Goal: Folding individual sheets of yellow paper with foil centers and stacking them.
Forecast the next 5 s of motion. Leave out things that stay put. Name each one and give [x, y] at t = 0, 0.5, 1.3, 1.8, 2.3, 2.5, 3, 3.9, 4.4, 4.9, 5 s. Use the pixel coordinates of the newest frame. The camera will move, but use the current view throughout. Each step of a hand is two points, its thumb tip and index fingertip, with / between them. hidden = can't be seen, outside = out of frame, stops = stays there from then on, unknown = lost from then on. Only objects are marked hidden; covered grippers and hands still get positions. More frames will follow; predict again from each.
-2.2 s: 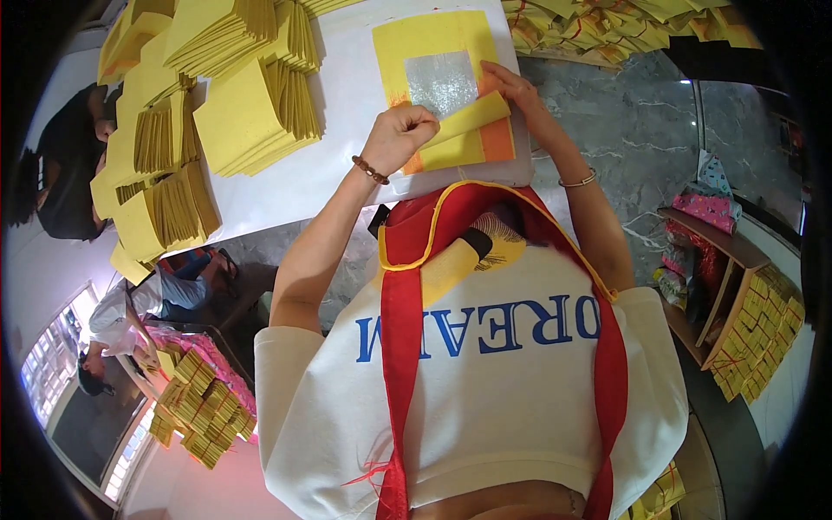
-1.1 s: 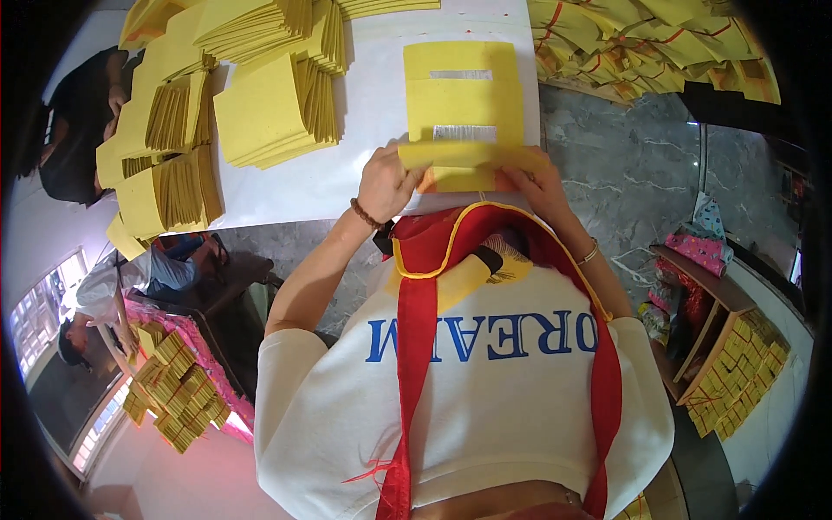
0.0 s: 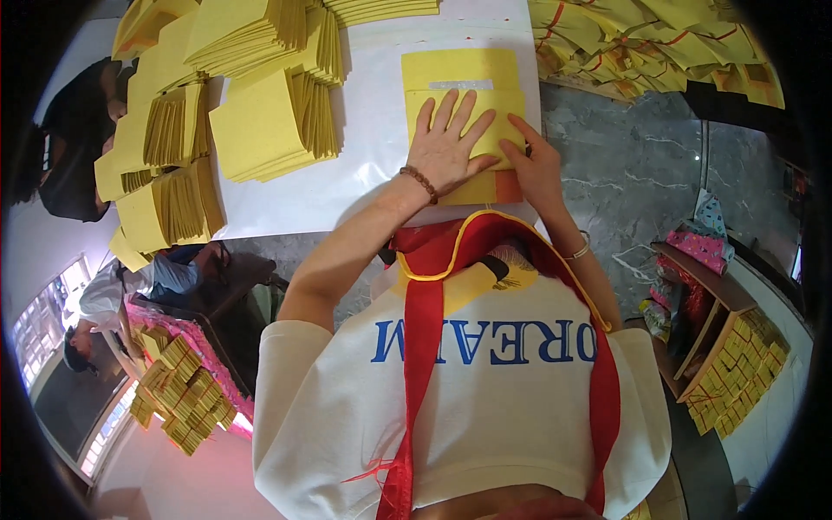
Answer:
yellow foil-centered paper sheet: [464, 129] [463, 123] [461, 123] [274, 126] [289, 120] [291, 122] [294, 151] hidden hidden hidden hidden
stack of folded yellow papers: [272, 122] [272, 122] [272, 122] [272, 122] [289, 129] [290, 129] [289, 155] [310, 161] [308, 134] [334, 116] [337, 116]
left hand: [493, 161]/[492, 114] [457, 130]/[448, 90] [450, 150]/[459, 120] [262, 156]/[267, 128] [260, 140]/[246, 141] [261, 135]/[250, 140] [270, 168]/[259, 149] [320, 186]/[303, 161] [272, 180]/[234, 120] [346, 179]/[269, 115] [352, 172]/[285, 104]
right hand: [502, 144]/[508, 120] [445, 159]/[458, 114] [533, 98]/[544, 66] [365, 115]/[367, 106] [304, 127]/[329, 99] [307, 128]/[323, 102] [320, 159]/[329, 99] [363, 189]/[333, 82] [350, 153]/[335, 74] [370, 148]/[358, 76] [370, 151]/[362, 75]

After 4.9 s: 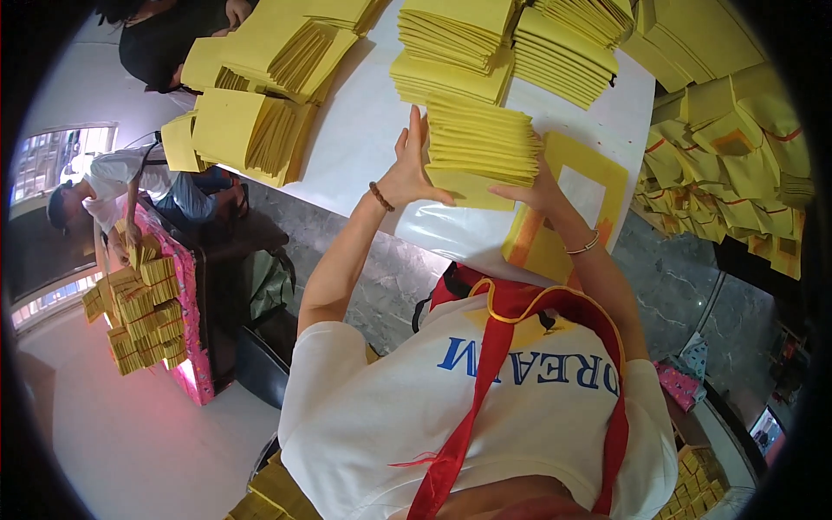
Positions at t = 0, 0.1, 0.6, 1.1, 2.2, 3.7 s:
stack of folded yellow papers: [481, 148] [482, 150] [467, 158] [489, 151] [622, 216] [584, 206]
left hand: [454, 206]/[410, 108] [461, 202]/[428, 107] [456, 187]/[452, 148] [478, 192]/[465, 133] [555, 159]/[562, 116] [583, 198]/[545, 137]
right hand: [490, 191]/[507, 124] [491, 194]/[509, 125] [487, 214]/[496, 130] [515, 188]/[516, 139] unknown

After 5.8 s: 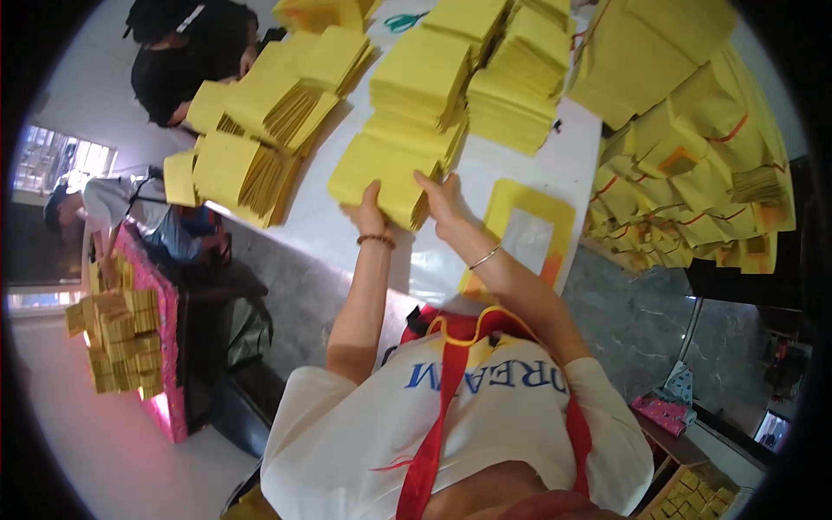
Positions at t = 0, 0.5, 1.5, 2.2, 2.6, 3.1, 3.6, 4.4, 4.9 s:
stack of folded yellow papers: [382, 179] [387, 172] [387, 161] stops
left hand: [373, 184]/[354, 182] [379, 177]/[349, 184] [383, 163]/[352, 168] [355, 169]/[346, 183] [467, 241]/[467, 232] [485, 251]/[476, 224] [482, 254]/[478, 225] [485, 307]/[506, 289] [496, 283]/[495, 278]
right hand: [415, 176]/[430, 165] [434, 151]/[437, 152] [438, 142]/[450, 146] [542, 187]/[538, 175] [587, 259]/[588, 248] [553, 258]/[556, 244] [550, 259]/[555, 242] [562, 266]/[576, 249] [573, 277]/[546, 279]

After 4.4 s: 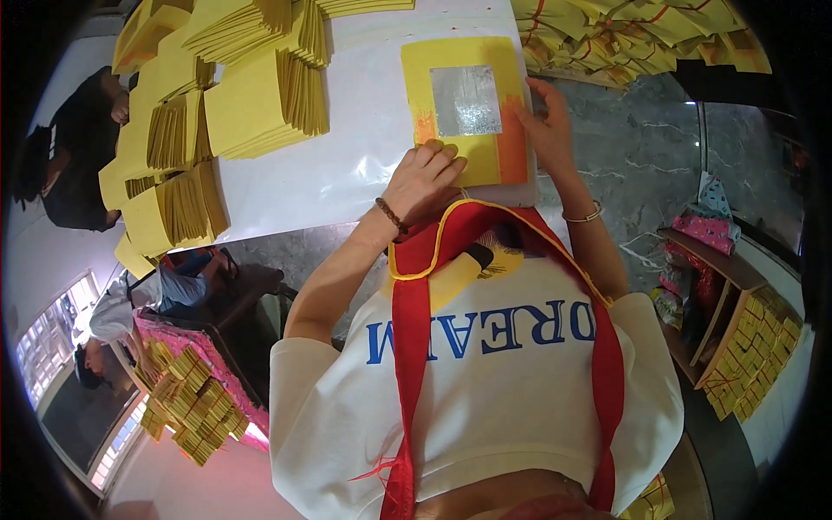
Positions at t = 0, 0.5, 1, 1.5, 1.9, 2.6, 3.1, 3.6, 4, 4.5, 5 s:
left hand: [453, 190]/[464, 161] [450, 159]/[446, 154] [444, 153]/[443, 152] [442, 142]/[443, 145] [437, 149]/[442, 128] [453, 147]/[451, 137] [444, 155]/[445, 157] [440, 148]/[442, 153] [440, 150]/[444, 151] [426, 138]/[449, 115] [439, 170]/[441, 159]
right hand: [518, 106]/[527, 81] [538, 114]/[509, 127] [530, 116]/[506, 121] [511, 138]/[504, 122] [512, 131]/[507, 114] [514, 138]/[509, 122] [513, 141]/[508, 122] [512, 140]/[506, 119] [513, 140]/[507, 121] [517, 133]/[513, 119] [517, 167]/[511, 155]

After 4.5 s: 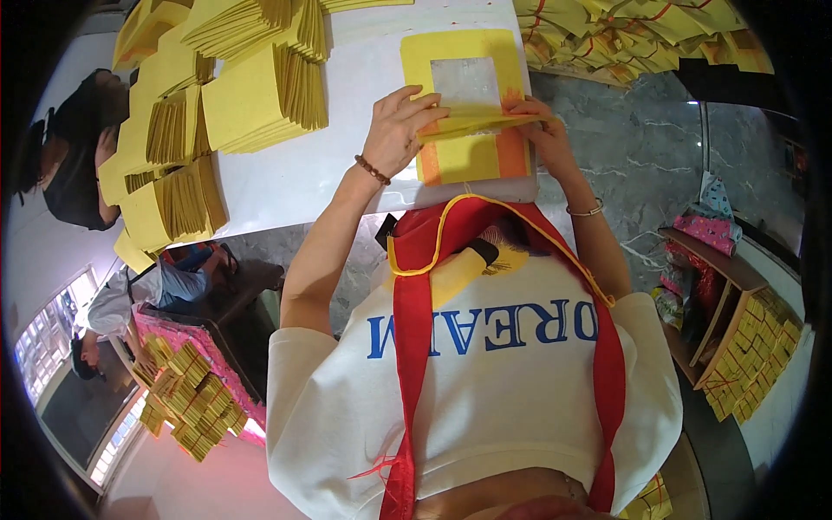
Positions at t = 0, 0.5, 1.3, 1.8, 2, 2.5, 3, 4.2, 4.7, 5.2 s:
yellow foil-centered paper sheet: [465, 94] [469, 113] [467, 107] [467, 109] [467, 105] [468, 105] [465, 101] [344, 158] [304, 178] [303, 177]
left hand: [425, 131]/[448, 109] [437, 163]/[440, 152] [430, 118]/[418, 107] [494, 136]/[485, 93] [487, 136]/[483, 92] [476, 129]/[470, 90] [477, 148]/[485, 115] [351, 182]/[351, 154] [308, 203]/[311, 177] [327, 200]/[307, 177]
right hand: [517, 128]/[513, 113] [517, 161]/[511, 149] [510, 121]/[517, 103] [507, 127]/[517, 107] [485, 129]/[491, 93] [475, 142]/[487, 96] [484, 132]/[490, 92] [519, 106]/[519, 88] stops

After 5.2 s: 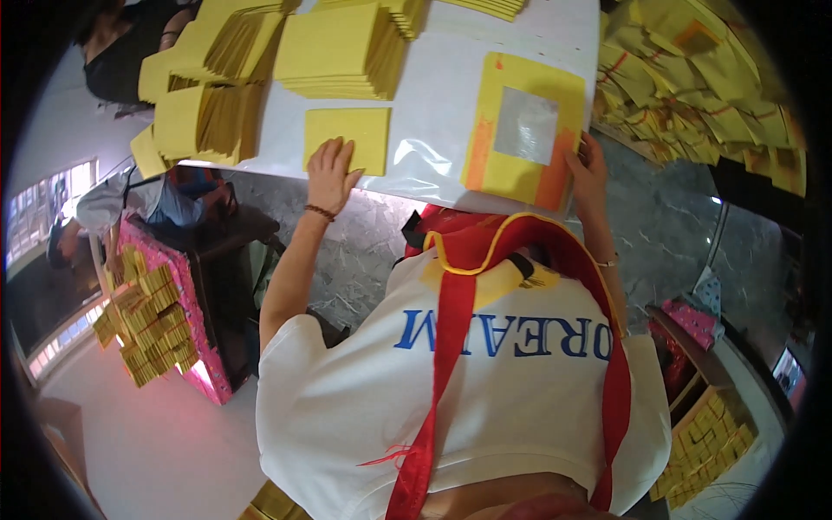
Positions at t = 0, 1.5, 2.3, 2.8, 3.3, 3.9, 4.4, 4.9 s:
left hand: [360, 171]/[350, 142] [503, 166]/[499, 164] [479, 158]/[503, 145] [491, 136]/[478, 139] [488, 122]/[477, 125] [536, 156]/[539, 123] [525, 157]/[534, 119] [524, 164]/[544, 133]
right hand: [568, 148]/[577, 132] [577, 152]/[553, 143] [562, 179]/[560, 162] [552, 172]/[552, 158] [554, 150]/[565, 132] [553, 149]/[566, 131] [512, 188]/[532, 151] [589, 155]/[591, 135]

